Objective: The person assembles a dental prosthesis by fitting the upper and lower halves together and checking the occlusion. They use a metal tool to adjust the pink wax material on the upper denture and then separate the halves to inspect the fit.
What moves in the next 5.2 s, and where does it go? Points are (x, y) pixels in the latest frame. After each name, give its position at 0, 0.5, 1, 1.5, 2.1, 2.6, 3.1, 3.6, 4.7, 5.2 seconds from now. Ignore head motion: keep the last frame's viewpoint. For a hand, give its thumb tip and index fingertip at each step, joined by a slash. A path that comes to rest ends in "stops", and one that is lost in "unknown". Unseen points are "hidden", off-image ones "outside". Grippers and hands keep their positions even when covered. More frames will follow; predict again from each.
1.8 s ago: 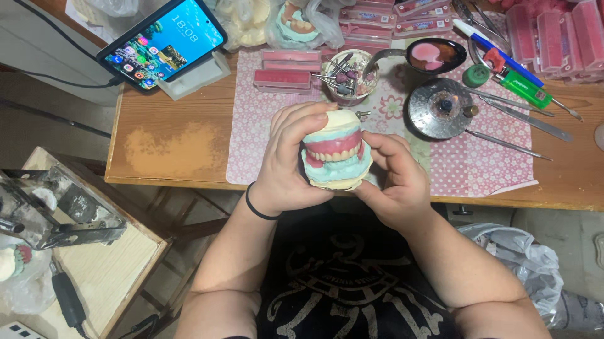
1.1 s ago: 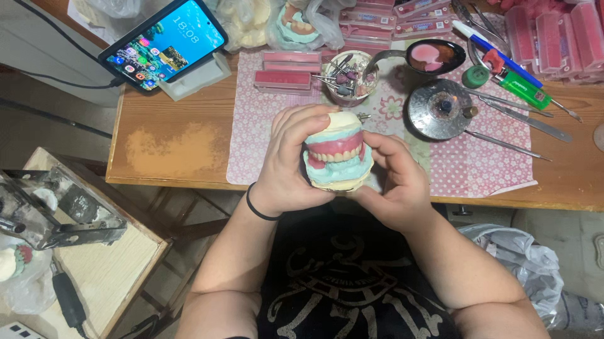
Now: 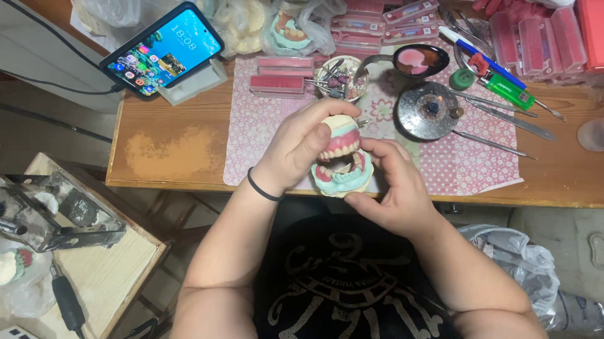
denture casts on metal articulator: (342, 158) (333, 153) (332, 150) (332, 150) (333, 150) (345, 144) (357, 142) stops
slim metal wax carving tool: (491, 144) (491, 144) (491, 144) (491, 144) (491, 144) (491, 144) (489, 136) (488, 148) (469, 107) (487, 104)
round metal alcohol burner: (427, 112) (427, 112) (427, 112) (427, 112) (427, 112) (427, 112) (427, 112) (427, 112) (407, 103) (404, 102)
left hand: (330, 131)/(358, 111) (319, 101)/(351, 98) (314, 90)/(348, 93) (316, 91)/(349, 92) (314, 87)/(346, 89) (318, 87)/(352, 94) (327, 86)/(351, 86) (330, 68)/(358, 29) (347, 104)/(372, 35) (341, 142)/(360, 54)
right hand: (346, 199)/(365, 143) (341, 134)/(336, 120) (338, 113)/(336, 112) (338, 113)/(340, 113) (336, 111)/(330, 105) (502, 119)/(501, 116) (495, 148)/(489, 145) (495, 173)/(496, 165) (416, 127)/(448, 112) (456, 103)/(438, 97)

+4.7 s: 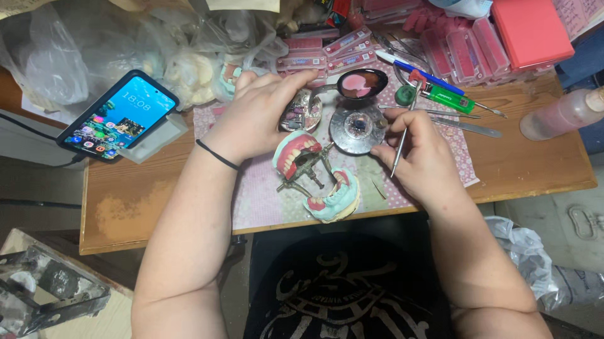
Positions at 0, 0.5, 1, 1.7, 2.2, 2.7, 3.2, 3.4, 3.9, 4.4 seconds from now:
slim metal wax carving tool: (404, 135) (414, 135) (407, 135) (399, 142) (399, 143) (424, 139) (414, 99) (409, 102) (314, 182) (283, 187)
left hand: (304, 138)/(313, 74) (295, 183)/(300, 98) (312, 177)/(306, 128) (310, 177)/(303, 138) (311, 170)/(302, 135) (314, 173)/(303, 135) (311, 172)/(303, 142) (314, 177)/(303, 144) (310, 176)/(300, 140) (309, 173)/(301, 137)
right hand: (372, 148)/(398, 131) (401, 124)/(386, 119) (411, 128)/(397, 125) (405, 135)/(401, 129) (405, 136)/(402, 129) (428, 126)/(417, 119) (429, 92)/(419, 90) (427, 95)/(420, 93) (346, 187)/(339, 174) (322, 207)/(310, 192)

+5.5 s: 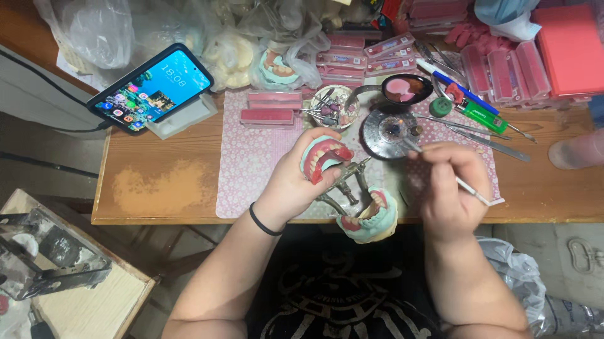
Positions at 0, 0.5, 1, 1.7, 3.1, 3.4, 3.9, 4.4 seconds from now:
slim metal wax carving tool: (445, 171) (446, 155) (447, 156) (374, 178) (369, 196) (369, 196) (369, 194) (409, 190)
right hand: (439, 162)/(425, 158) (447, 146)/(437, 146) (448, 146)/(438, 146) (392, 212)/(374, 184) (368, 207)/(348, 181) (368, 208)/(348, 183) (370, 209)/(351, 183) (405, 185)/(392, 166)

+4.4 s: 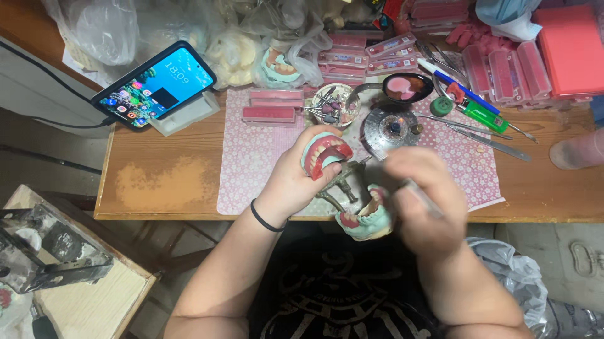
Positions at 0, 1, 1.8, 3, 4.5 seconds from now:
slim metal wax carving tool: (408, 186) (396, 167) (489, 112) (370, 190) (444, 153)
right hand: (404, 180)/(392, 162) (405, 170)/(383, 160) (484, 103)/(470, 99) (368, 195)/(357, 177) (454, 149)/(433, 139)

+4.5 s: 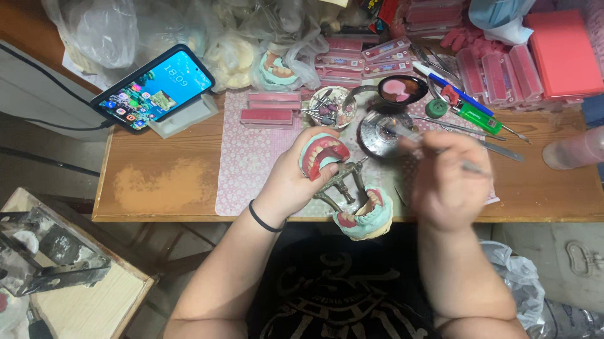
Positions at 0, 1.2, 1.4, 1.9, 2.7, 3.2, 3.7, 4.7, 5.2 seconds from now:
slim metal wax carving tool: (436, 151) (442, 155) (443, 155) (447, 163) stops
left hand: (338, 168)/(335, 135) (341, 167)/(341, 140) (346, 167)/(348, 141) (351, 175)/(343, 136) (352, 168)/(354, 139) (344, 173)/(362, 142) (342, 174)/(361, 144) (348, 175)/(362, 144) (347, 176)/(363, 144)
right hand: (448, 149)/(428, 140) (460, 168)/(466, 155) (447, 165)/(443, 161) (495, 155)/(493, 150) (441, 169)/(448, 164) (377, 181)/(381, 165) (374, 179)/(378, 166) (356, 178)/(358, 183) (355, 179)/(357, 178)

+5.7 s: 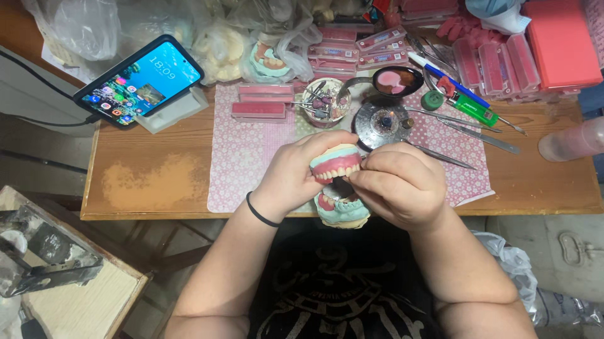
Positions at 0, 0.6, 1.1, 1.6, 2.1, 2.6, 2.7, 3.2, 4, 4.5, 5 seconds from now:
denture casts on metal articulator: (339, 185) (338, 185) (339, 185) (339, 185) (339, 185) (340, 186) (339, 185) (342, 189) (345, 192) stops
left hand: (343, 171)/(356, 137) (346, 172)/(356, 137) (346, 172)/(356, 137) (346, 172)/(355, 137) (345, 172)/(357, 137) (339, 172)/(356, 136) (335, 174)/(354, 134) (333, 183)/(353, 145) (335, 192)/(360, 158) (335, 198)/(360, 165) (334, 198)/(359, 165)
right hand: (349, 175)/(353, 178) (346, 173)/(351, 177) (347, 173)/(352, 176) (347, 174)/(354, 176) (347, 175)/(354, 177) (349, 176)/(357, 175) (358, 182)/(372, 169) (341, 233)/(366, 155) (337, 235)/(367, 163) (332, 238)/(366, 167) (331, 235)/(374, 173)

